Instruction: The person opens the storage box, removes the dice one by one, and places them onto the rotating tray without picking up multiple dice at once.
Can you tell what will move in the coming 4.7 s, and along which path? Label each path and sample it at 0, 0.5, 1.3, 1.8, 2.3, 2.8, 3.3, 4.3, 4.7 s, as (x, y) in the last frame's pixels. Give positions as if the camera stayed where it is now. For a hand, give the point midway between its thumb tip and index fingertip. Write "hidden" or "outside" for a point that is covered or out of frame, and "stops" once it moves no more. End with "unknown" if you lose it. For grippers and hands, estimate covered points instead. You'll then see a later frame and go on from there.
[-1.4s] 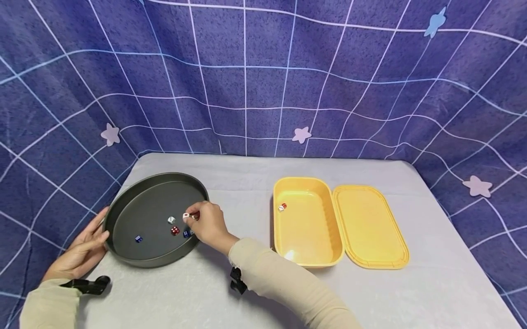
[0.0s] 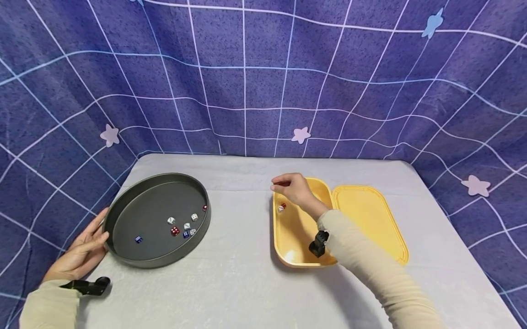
red die: (284, 206) (284, 206) (285, 206) (285, 205) (285, 202) (283, 184) (229, 185) (176, 226) (177, 231)
right hand: (266, 186) (279, 199) (280, 208) (280, 208) (280, 205) (277, 186) (222, 187) (171, 227) (168, 231)

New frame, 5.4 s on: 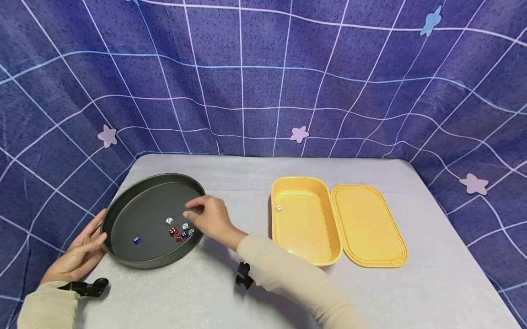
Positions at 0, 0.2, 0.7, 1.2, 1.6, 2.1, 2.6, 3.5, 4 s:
white die: (279, 208) (279, 208) (279, 208) (279, 208) (279, 208) (279, 208) (279, 207) (273, 185) (218, 189)
right hand: (180, 210) (198, 197) (248, 186) (271, 195) (274, 208) (273, 210) (274, 210) (268, 187) (212, 191)

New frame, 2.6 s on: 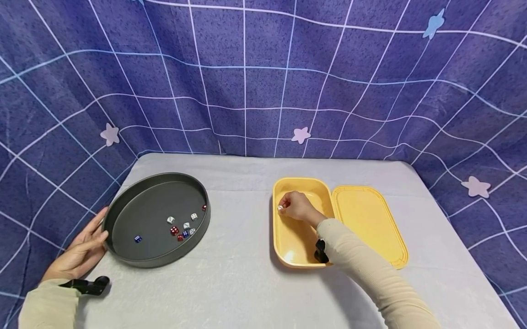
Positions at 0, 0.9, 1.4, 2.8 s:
white die: (280, 207) (275, 185) (220, 188) (168, 237)
right hand: (275, 210) (269, 188) (214, 191) (163, 237)

